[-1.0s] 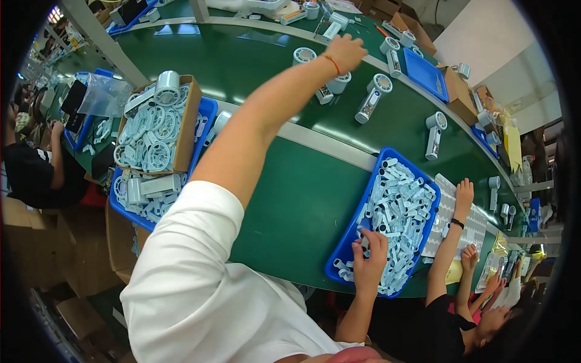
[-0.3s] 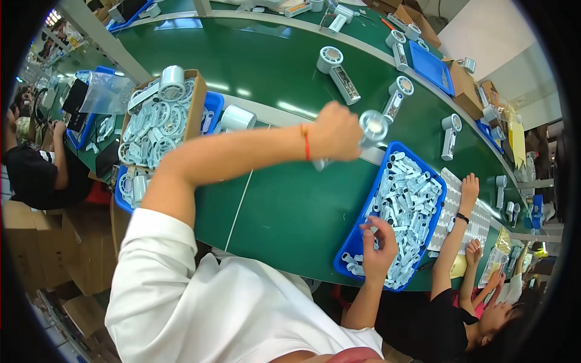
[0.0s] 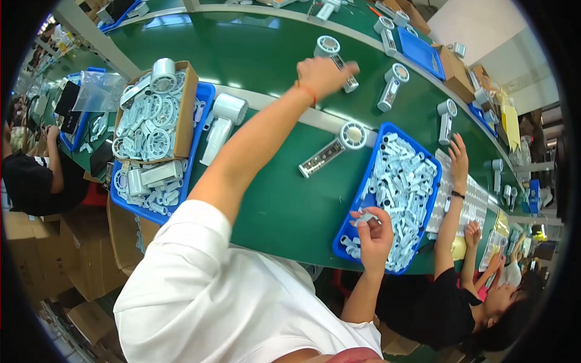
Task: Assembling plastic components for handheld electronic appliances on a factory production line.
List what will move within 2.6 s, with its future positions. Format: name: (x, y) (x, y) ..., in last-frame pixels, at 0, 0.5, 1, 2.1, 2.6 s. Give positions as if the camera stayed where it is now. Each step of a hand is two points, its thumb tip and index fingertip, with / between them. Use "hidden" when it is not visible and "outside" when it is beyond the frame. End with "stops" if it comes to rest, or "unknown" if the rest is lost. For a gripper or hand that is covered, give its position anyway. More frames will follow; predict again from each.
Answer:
light blue handheld fan with open handle: (337, 63) (302, 114) (232, 227) (261, 234) (263, 236)
small light blue plastic handle cover: (365, 219) (324, 226) (300, 221) (288, 224) (293, 221)
left hand: (354, 80)/(326, 78) (368, 52)/(355, 47) (275, 221)/(268, 182) (287, 234)/(281, 198) (291, 235)/(288, 200)
right hand: (359, 222)/(366, 208) (319, 228)/(318, 215) (301, 224)/(304, 203) (292, 221)/(298, 219) (293, 218)/(297, 226)

